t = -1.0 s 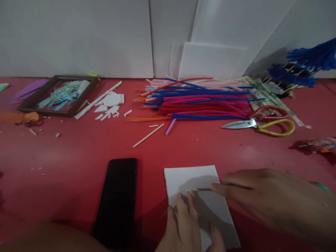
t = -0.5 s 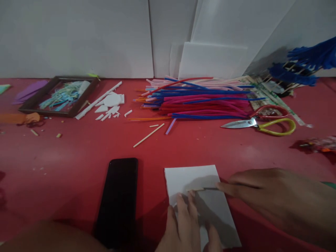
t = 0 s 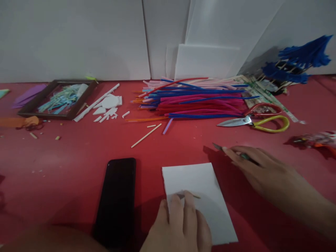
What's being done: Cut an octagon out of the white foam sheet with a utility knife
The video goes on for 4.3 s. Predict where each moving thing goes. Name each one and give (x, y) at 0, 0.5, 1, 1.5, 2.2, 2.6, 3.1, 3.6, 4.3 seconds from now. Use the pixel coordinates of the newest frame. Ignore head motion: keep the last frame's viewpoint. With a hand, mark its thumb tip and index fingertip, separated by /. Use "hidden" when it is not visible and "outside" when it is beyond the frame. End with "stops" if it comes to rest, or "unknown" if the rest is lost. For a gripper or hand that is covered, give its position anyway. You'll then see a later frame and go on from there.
white foam sheet: (197, 203) (200, 206) (198, 195) (192, 211) (191, 191) (193, 191) (194, 192) (189, 187) (189, 186)
black and green utility knife: (251, 160) (258, 168) (258, 168) (258, 168) (263, 190) (242, 190) (245, 210) (230, 224) (224, 215)
short wooden stick: (193, 195) (181, 189) (171, 166) (168, 158) (166, 147) stops
left hand: (193, 219)/(193, 210) (158, 185)/(172, 188) (157, 163)/(164, 167) (168, 160)/(166, 152) (162, 193)/(172, 186) (201, 238)/(187, 180) (174, 217)/(181, 168) (179, 240)/(189, 183) (180, 241)/(192, 177)
right hand: (250, 166)/(220, 153) (218, 194)/(217, 168) (213, 177)/(206, 159) (220, 221)/(221, 226) (253, 169)/(236, 158) (234, 168)/(217, 158) (245, 202)/(226, 182) (233, 224)/(213, 187) (230, 218)/(206, 182)

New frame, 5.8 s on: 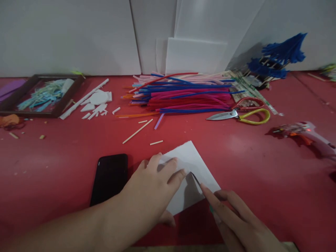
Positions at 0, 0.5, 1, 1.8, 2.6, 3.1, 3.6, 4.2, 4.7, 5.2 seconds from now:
white foam sheet: (181, 178) (182, 179) (183, 177) (185, 182) (184, 187) (185, 187) (186, 186) (184, 190) stops
black and green utility knife: (214, 212) (217, 216) (234, 215) (243, 153) stops
short wooden stick: (156, 143) (156, 143) (156, 143) (156, 143) (179, 155) (187, 156) (192, 159) (184, 173) (183, 169) (183, 169)
left hand: (169, 227)/(183, 171) (169, 226)/(182, 172) (175, 226)/(182, 172) (144, 146)/(146, 141) (159, 155)/(164, 159) (178, 182)/(177, 156) (188, 201)/(177, 162) (183, 201)/(187, 190) (181, 193)/(189, 183) (183, 194)/(190, 182)
right hand: (218, 215)/(197, 187) (222, 219)/(200, 190) (237, 211)/(216, 182) (213, 166)/(209, 152) (194, 158)/(185, 148) (201, 154)/(189, 156) (201, 155)/(192, 158) (193, 169)/(185, 173) (189, 167)/(185, 171) (190, 166)/(184, 171)

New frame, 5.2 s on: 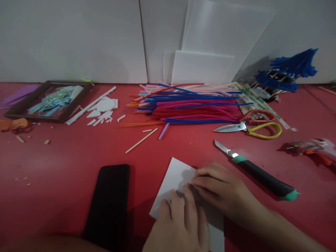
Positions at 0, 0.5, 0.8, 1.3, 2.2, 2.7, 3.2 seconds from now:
left hand: (189, 214)/(196, 200) (195, 218)/(198, 201) (193, 216)/(197, 203) unknown
right hand: (197, 182)/(190, 187) (204, 180)/(197, 180) (203, 179)/(195, 185) (203, 179)/(195, 184) (203, 178)/(196, 181) stops

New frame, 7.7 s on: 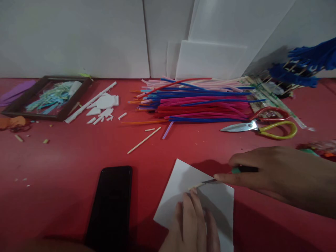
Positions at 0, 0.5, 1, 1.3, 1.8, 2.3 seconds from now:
white foam sheet: (196, 209) (196, 209) (196, 209) (196, 209) (197, 208) (188, 210)
black and green utility knife: (254, 168) (255, 167) (254, 154) (254, 158) (259, 166) (259, 166)
short wooden stick: (196, 186) (197, 187) hidden hidden hidden (190, 173)
left hand: (205, 226)/(203, 211) (207, 224)/(204, 212) (197, 209)/(196, 208) (176, 194)/(190, 195) (180, 187)/(186, 188) (167, 170)/(174, 176)
right hand: (257, 170)/(211, 180) (250, 171)/(214, 182) (253, 160)/(222, 152) (243, 160)/(224, 150) (210, 215)/(207, 179) (199, 207)/(191, 172)

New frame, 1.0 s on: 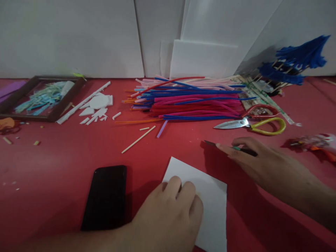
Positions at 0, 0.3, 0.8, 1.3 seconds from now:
white foam sheet: (191, 206) (191, 206) (192, 205) (183, 208)
black and green utility knife: (246, 150) (246, 155) (250, 161) (250, 161)
left hand: (191, 207)/(190, 206) (171, 193)/(185, 192) (175, 185)/(181, 186) (161, 169)/(169, 175)
right hand: (245, 156)/(216, 149) (236, 157)/(218, 147) (205, 212)/(201, 176) (193, 204)/(186, 170)

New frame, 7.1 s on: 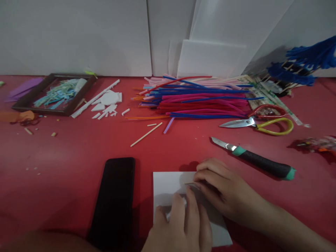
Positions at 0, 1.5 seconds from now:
right hand: (199, 178)/(194, 185) (223, 157)/(218, 158)

